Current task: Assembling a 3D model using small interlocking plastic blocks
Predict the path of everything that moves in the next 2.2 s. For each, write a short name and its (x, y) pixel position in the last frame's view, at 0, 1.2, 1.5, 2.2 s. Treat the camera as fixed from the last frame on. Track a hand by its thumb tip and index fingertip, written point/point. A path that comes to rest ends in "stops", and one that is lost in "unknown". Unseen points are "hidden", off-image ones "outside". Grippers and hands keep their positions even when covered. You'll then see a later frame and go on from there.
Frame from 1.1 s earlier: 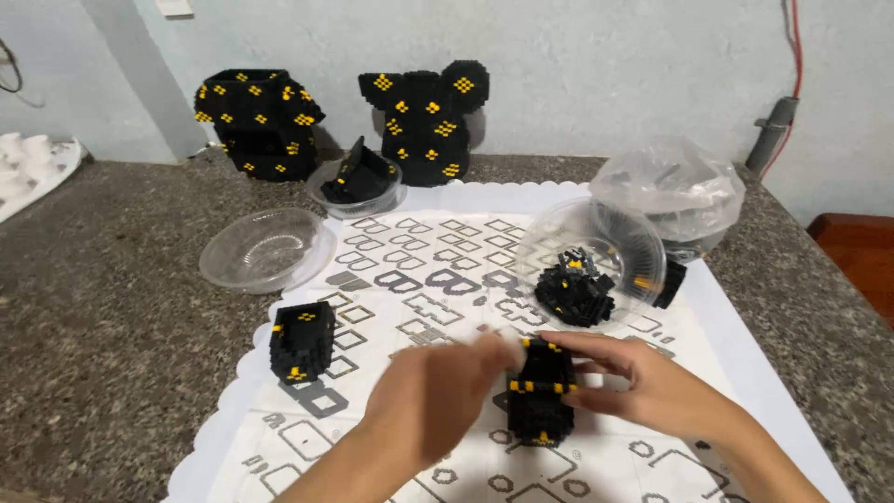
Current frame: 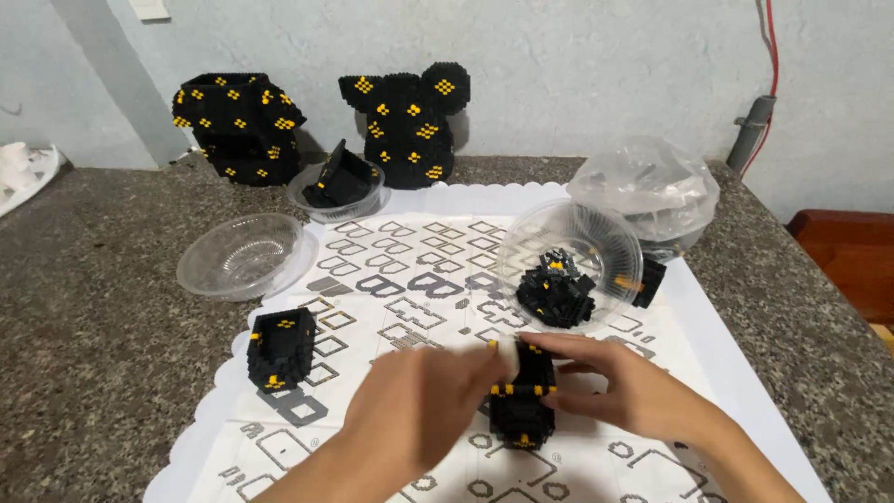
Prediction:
small white pressing tool: (507, 359) (522, 363) (508, 363) (541, 361)
left hand: (498, 371)/(476, 394) (519, 371)/(501, 378) (494, 378)/(483, 401) (532, 372)/(515, 386)

